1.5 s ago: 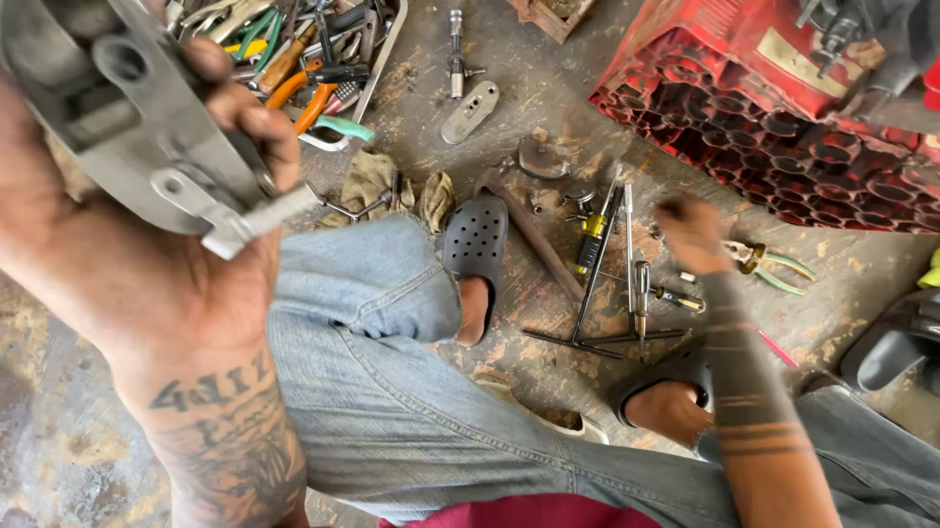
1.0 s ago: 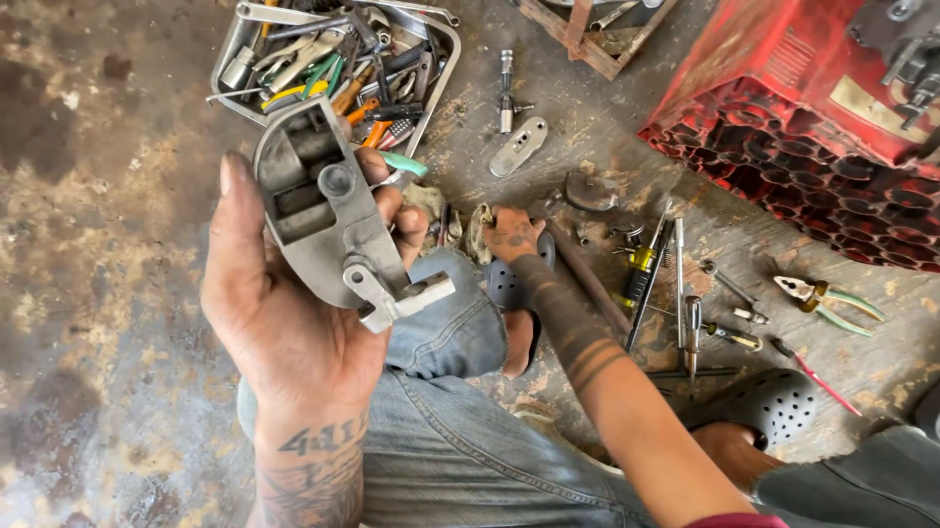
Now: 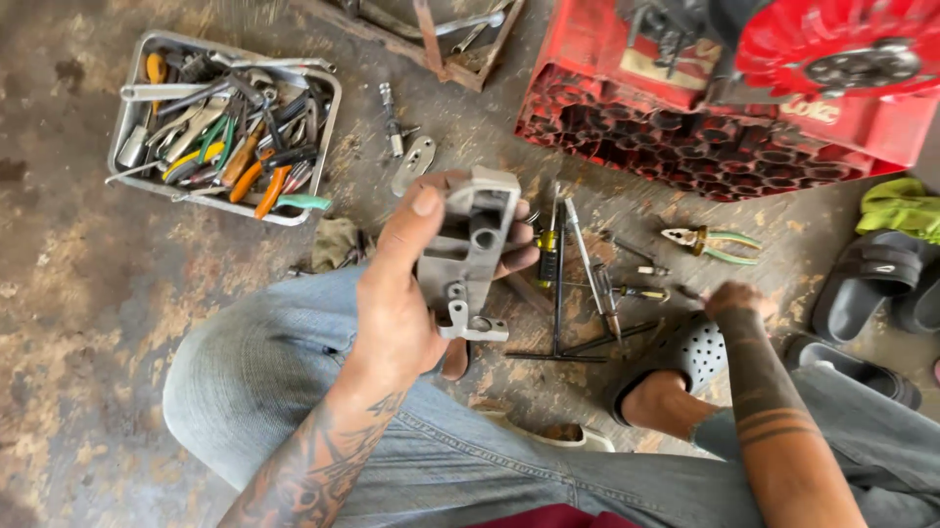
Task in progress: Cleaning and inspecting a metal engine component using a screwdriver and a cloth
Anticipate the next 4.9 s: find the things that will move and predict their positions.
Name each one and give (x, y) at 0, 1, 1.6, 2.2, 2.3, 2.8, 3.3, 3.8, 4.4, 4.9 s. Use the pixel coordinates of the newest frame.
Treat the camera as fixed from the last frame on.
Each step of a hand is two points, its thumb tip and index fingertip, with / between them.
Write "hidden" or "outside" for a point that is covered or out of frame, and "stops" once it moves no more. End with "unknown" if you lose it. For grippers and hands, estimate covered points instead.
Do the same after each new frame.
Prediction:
grey cast metal engine housing with lever: (470, 252) (651, 180) (829, 144) (807, 174) (795, 171) (719, 206) (756, 189) (734, 174) (678, 190) (677, 183)
red-handled wire brush: (699, 296) (695, 271) (862, 232) outside outside outside outside outside outside outside
left hand: (426, 204)/(477, 179) (630, 208)/(644, 64) (791, 113)/(811, 47) (802, 166)/(812, 104) (792, 151)/(795, 99) (709, 130)/(744, 107) (806, 213)/(795, 135) (795, 195)/(763, 113) (737, 201)/(714, 136) (745, 214)/(703, 136)
right hand: (702, 294)/(730, 300) (676, 257)/(671, 251) (852, 233)/(848, 198) (825, 247)/(785, 222) (874, 237)/(835, 202) (889, 205)/(885, 168) (871, 230)/(861, 190) (928, 205)/(927, 151) (888, 231)/(902, 161) (933, 229)/(920, 172)

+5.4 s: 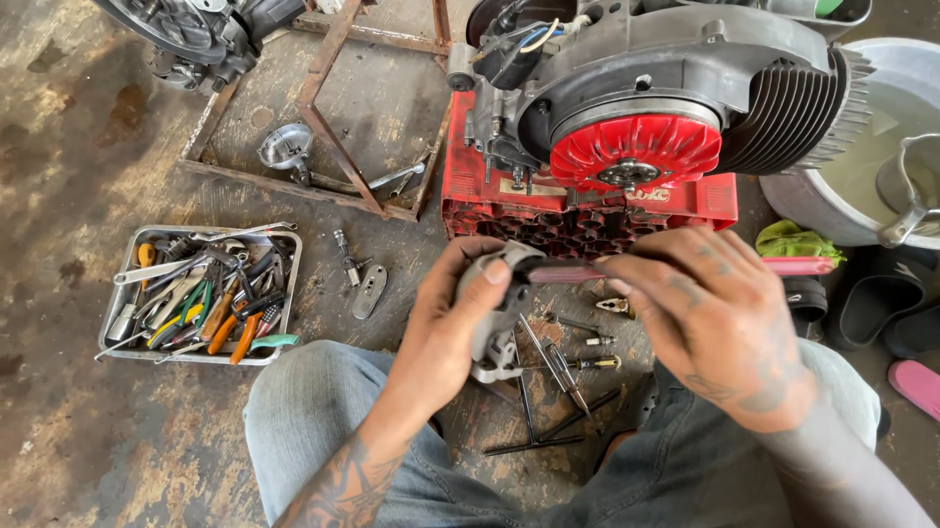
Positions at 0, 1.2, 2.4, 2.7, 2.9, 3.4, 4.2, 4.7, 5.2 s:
grey cast metal engine housing with lever: (502, 308) (510, 301) (501, 322) (517, 316) (494, 282) (521, 331) (508, 325) (501, 316) (503, 311)
red-handled wire brush: (676, 270) (669, 255) (660, 248) (663, 265) (678, 269) (644, 272) (661, 266) (678, 269) (634, 279)
left hand: (500, 277)/(513, 254) (545, 325)/(499, 258) (494, 309)/(513, 262) (506, 290)/(514, 256) (528, 294)/(497, 246) (503, 284)/(537, 265) (486, 273)/(521, 259) (482, 279)/(509, 247) (494, 293)/(506, 246)
right hand: (625, 282)/(612, 258) (613, 298)/(614, 267) (619, 277)/(620, 253) (597, 288)/(597, 261) (595, 273)/(597, 247) (582, 299)/(583, 274) (591, 277)/(594, 253) (624, 288)/(625, 263) (599, 294)/(597, 269)

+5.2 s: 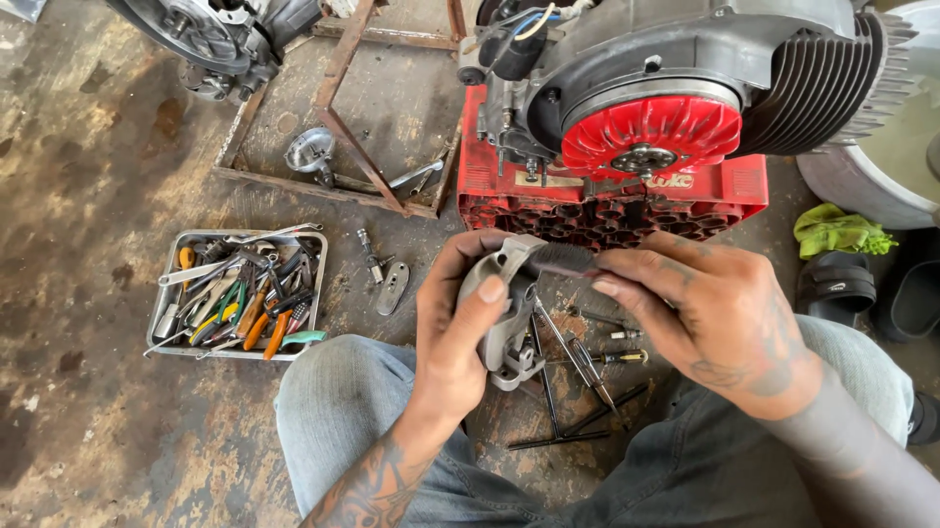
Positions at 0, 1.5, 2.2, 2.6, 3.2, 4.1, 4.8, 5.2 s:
red-handled wire brush: (646, 271) (654, 267) (605, 303) (644, 263) (658, 265) (671, 256) (667, 276) (656, 285)
left hand: (498, 290)/(512, 242) (484, 262)/(511, 242) (476, 263)/(505, 241) (458, 249)/(500, 239) (477, 261)/(499, 244) (473, 239)/(508, 229) (492, 251)/(515, 240) (497, 262)/(524, 238)
right hand: (611, 287)/(607, 262) (635, 259)/(629, 245) (567, 315)/(564, 289) (598, 276)/(606, 252) (601, 270)/(604, 259) (607, 251)/(608, 235) (605, 274)/(603, 265) (611, 303)/(604, 281)

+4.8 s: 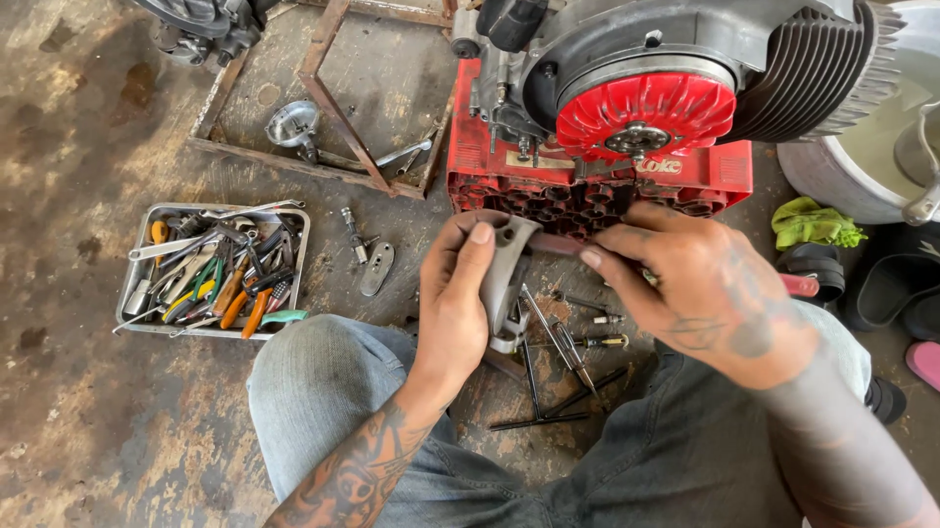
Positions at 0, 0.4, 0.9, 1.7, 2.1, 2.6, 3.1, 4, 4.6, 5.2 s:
grey cast metal engine housing with lever: (505, 279) (506, 289) (503, 289) (445, 266) (474, 279) (473, 272) (481, 266) (481, 257) (443, 256) (474, 267)
red-handled wire brush: (661, 264) (650, 272) (672, 234) (665, 254) (636, 265) (651, 252) (642, 256) (623, 244) (642, 233) (594, 266)
left hand: (483, 236)/(507, 225) (489, 246)/(516, 223) (482, 229)/(514, 222) (409, 215)/(442, 198) (450, 228)/(477, 214) (443, 223)/(468, 208) (462, 220)/(477, 213) (461, 216)/(472, 209) (407, 206)/(435, 188) (468, 232)/(474, 211)
right hand: (598, 261)/(596, 252) (604, 290)/(597, 268) (616, 246)/(614, 220) (630, 270)/(614, 249) (595, 278)/(574, 252) (598, 247)/(590, 224) (585, 245)/(573, 219) (578, 238)/(558, 209) (608, 238)/(593, 217) (586, 275)/(566, 260)

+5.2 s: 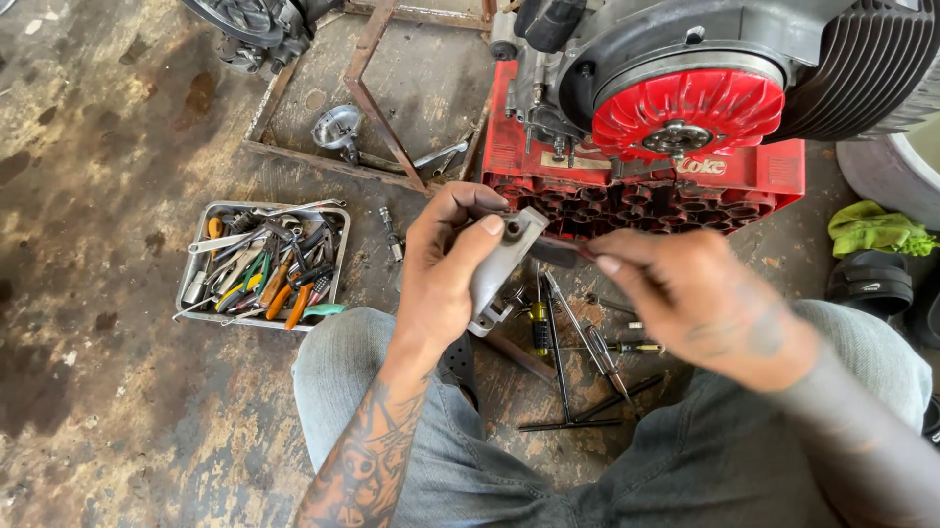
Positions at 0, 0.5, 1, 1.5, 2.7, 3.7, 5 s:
grey cast metal engine housing with lever: (502, 264) (502, 278) (433, 255) (503, 279) (458, 276) (447, 289) (506, 347)
red-handled wire brush: (624, 264) (657, 276) (761, 194) (603, 286) (732, 356) (680, 355) (680, 355)
long screwdriver with black and yellow handle: (623, 348) (623, 348) (623, 348) (623, 348) (623, 348) (627, 344) (542, 321)
left hand: (497, 229)/(503, 209) (493, 235)/(517, 215) (391, 212)/(426, 184) (484, 235)/(515, 217) (435, 273)/(438, 255) (426, 284)/(433, 254) (488, 310)/(532, 284)
right hand: (615, 274)/(595, 259) (610, 284)/(589, 257) (717, 176)/(711, 158) (599, 298)/(578, 273) (736, 370)/(742, 376) (669, 364)/(672, 366) (649, 347)/(655, 301)

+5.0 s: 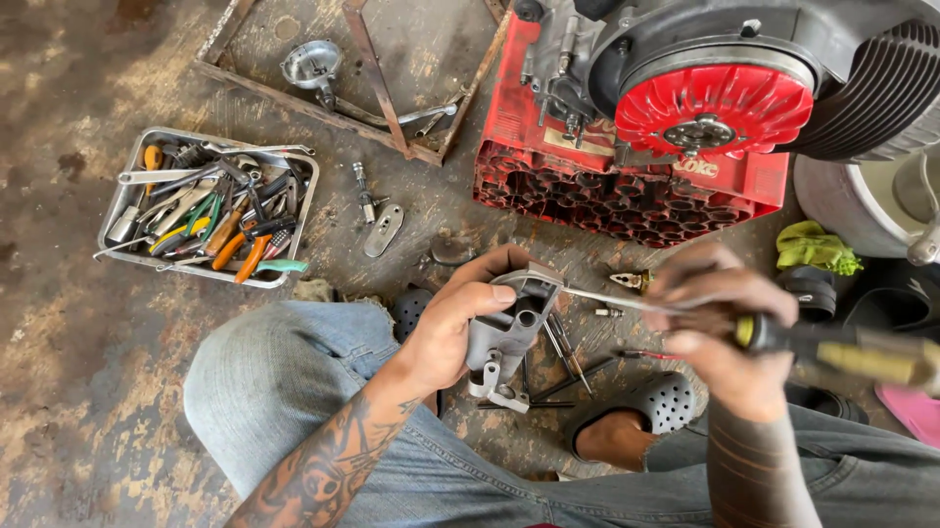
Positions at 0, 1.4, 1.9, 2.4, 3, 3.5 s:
grey cast metal engine housing with lever: (510, 334) (552, 307) (539, 318) (548, 309) (540, 311) (538, 318)
long screwdriver with black and yellow handle: (746, 331) (876, 461) outside (909, 470) outside outside
left hand: (497, 294)/(541, 270) (574, 336)/(567, 268) (535, 302)/(553, 261) (566, 335)/(562, 273) (551, 310)/(566, 272) (539, 304)/(552, 271)
right hand: (664, 348)/(675, 302) (626, 373)/(631, 361) (680, 351)/(682, 340) (631, 382)/(633, 372) (640, 316)/(624, 311) (652, 343)/(657, 334)

